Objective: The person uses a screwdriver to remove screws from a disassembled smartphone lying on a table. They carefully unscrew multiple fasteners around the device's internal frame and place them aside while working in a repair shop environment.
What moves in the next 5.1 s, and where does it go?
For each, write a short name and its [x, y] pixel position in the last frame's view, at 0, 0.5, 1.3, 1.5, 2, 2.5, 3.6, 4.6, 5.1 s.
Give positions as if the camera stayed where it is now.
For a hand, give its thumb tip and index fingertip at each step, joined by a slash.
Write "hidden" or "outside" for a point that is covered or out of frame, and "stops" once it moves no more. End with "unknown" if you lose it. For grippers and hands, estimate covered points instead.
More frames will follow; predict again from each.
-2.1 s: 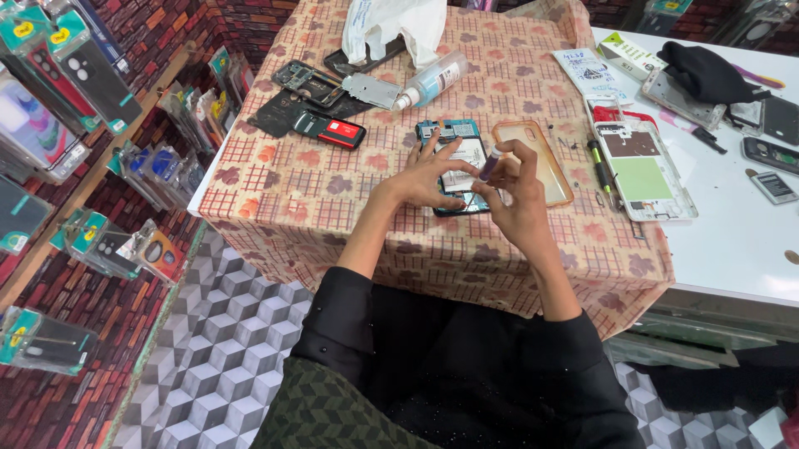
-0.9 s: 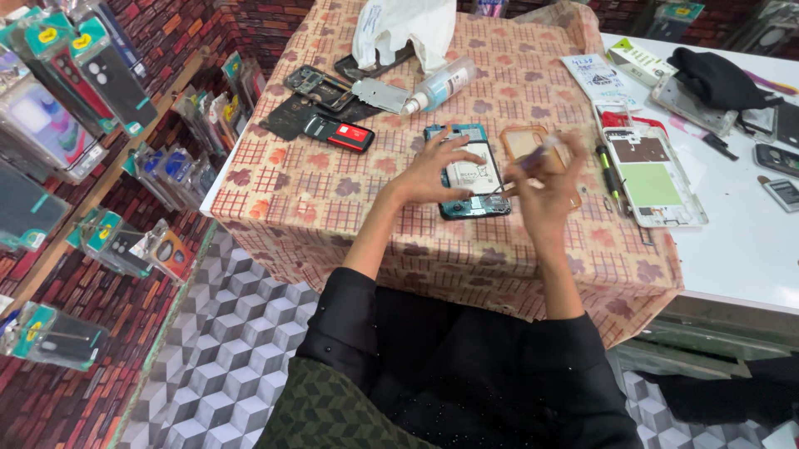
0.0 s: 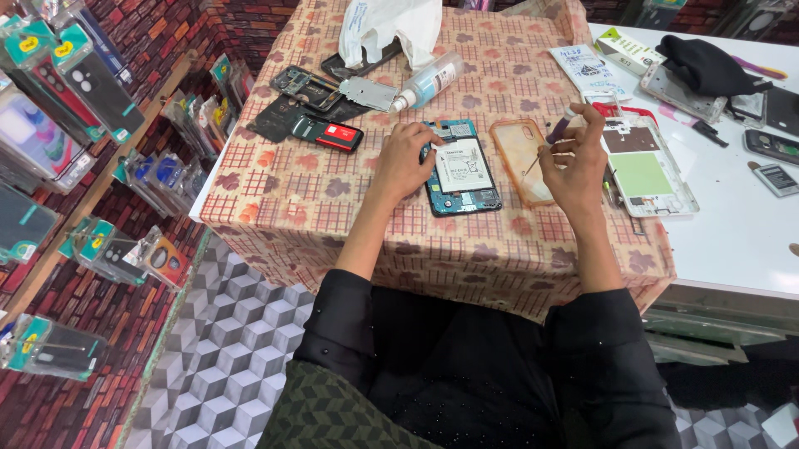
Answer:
purple precision screwdriver: [552, 138] [556, 135] [497, 70] [496, 77] [497, 78] [495, 79] [474, 86] stops
left hand: [433, 153]/[438, 146] [431, 145]/[434, 142] [451, 139]/[446, 128] [445, 132]/[445, 128] stops
right hand: [542, 147]/[575, 108] [543, 145]/[585, 106] [484, 77]/[524, 42] [484, 83]/[525, 49] [486, 86]/[523, 52] [483, 88]/[519, 53] [466, 91]/[489, 56] [461, 95]/[484, 60] [470, 98]/[493, 56]

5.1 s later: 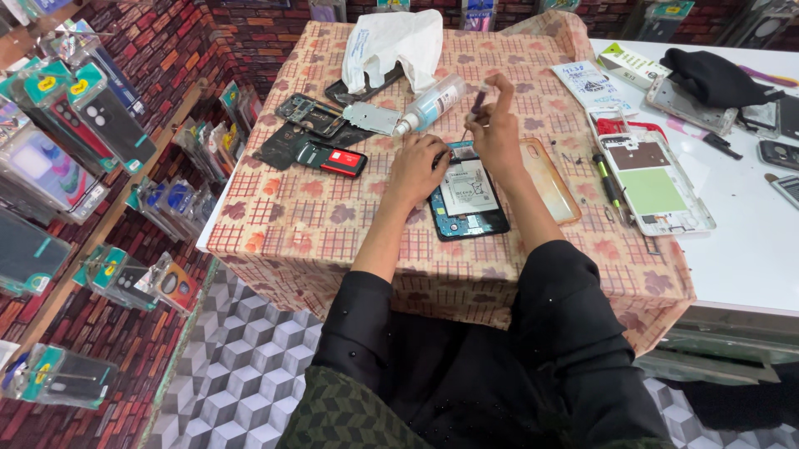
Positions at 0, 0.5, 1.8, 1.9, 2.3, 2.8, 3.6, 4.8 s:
purple precision screwdriver: [476, 109] [478, 109] [553, 130] [551, 134] [543, 142] [541, 143] [501, 108] [473, 115]
left hand: [448, 157]/[445, 153] [449, 157]/[448, 153] [446, 158]/[444, 153] [446, 157]/[444, 152] [447, 156]/[444, 152] [446, 157]/[444, 154] [429, 155]/[433, 151] [419, 154]/[424, 148]
right hand: [470, 123]/[491, 82] [473, 120]/[497, 83] [544, 132]/[569, 96] [540, 139]/[568, 101] [535, 147]/[555, 110] [533, 145]/[555, 108] [488, 115]/[521, 90] [464, 118]/[499, 98]

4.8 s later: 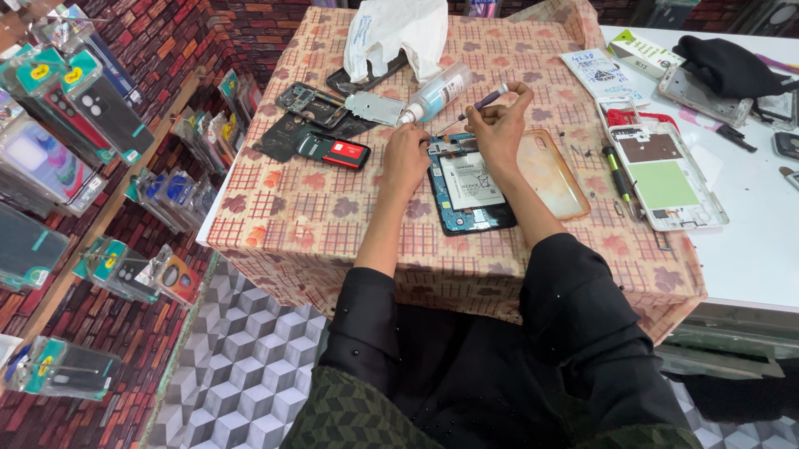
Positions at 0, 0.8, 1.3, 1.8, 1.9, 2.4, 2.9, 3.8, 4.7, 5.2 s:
purple precision screwdriver: [479, 105] [477, 106] [476, 107] [477, 105] [475, 105] [466, 103] [464, 104] [453, 99] [438, 103] [446, 103]
right hand: [470, 108]/[507, 87] [469, 109]/[504, 88] [467, 110]/[503, 88] [467, 109]/[503, 86] [467, 109]/[502, 84] [457, 110]/[487, 80] [457, 110]/[486, 80] [451, 107]/[473, 70] [437, 110]/[446, 75] [436, 109]/[458, 73]

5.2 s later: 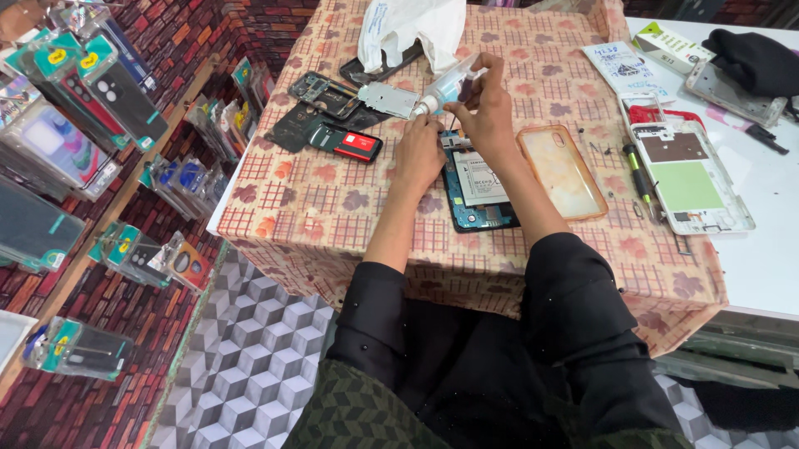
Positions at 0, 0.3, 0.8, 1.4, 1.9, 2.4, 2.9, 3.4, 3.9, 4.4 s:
purple precision screwdriver: [462, 96] [462, 95] [560, 61] [563, 131] [562, 132] [566, 125] [570, 91] [511, 86] [493, 96] [486, 98]
right hand: [451, 102]/[476, 65] [452, 101]/[478, 64] [537, 80]/[592, 30] [557, 142]/[571, 95] [555, 145]/[573, 96] [558, 134]/[582, 88] [555, 100]/[599, 62] [505, 89]/[544, 67] [486, 100]/[523, 78] [481, 103]/[518, 79]

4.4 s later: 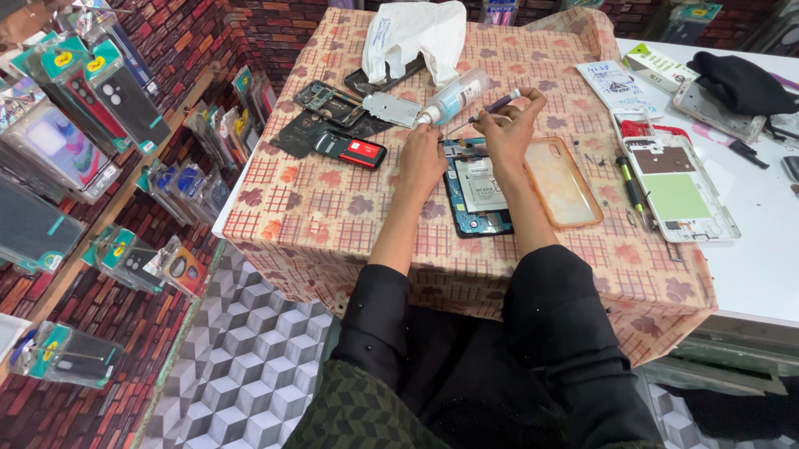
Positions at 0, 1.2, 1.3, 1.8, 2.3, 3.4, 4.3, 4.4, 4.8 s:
purple precision screwdriver: [489, 109] [488, 112] [488, 112] [489, 111] [488, 110] [456, 112] stops
right hand: [484, 113]/[519, 91] [481, 117]/[516, 93] [481, 117]/[517, 93] [482, 116]/[518, 92] [480, 116]/[515, 91] [449, 111]/[472, 80] [445, 119]/[461, 86] stops

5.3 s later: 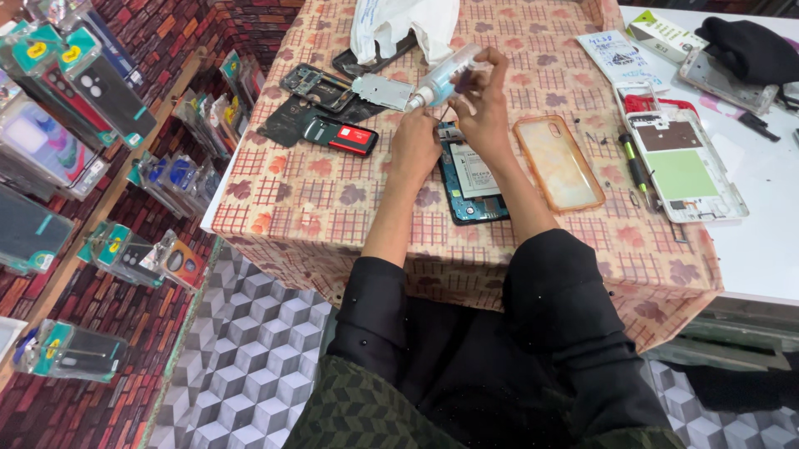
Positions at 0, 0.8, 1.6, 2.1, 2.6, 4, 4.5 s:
purple precision screwdriver: [456, 90] [455, 98] [565, 63] [529, 162] [534, 177] [533, 186] [523, 185]
left hand: [430, 135]/[434, 130] [432, 132]/[436, 128] [446, 123]/[441, 128] [486, 183]/[484, 137] [480, 217]/[498, 168] [489, 216]/[490, 208] [484, 214]/[489, 208]
right hand: [451, 98]/[476, 60] [443, 97]/[475, 63] [546, 63]/[609, 36] [511, 175]/[559, 129] [516, 186]/[561, 145] [520, 194]/[549, 164] [519, 195]/[546, 163]

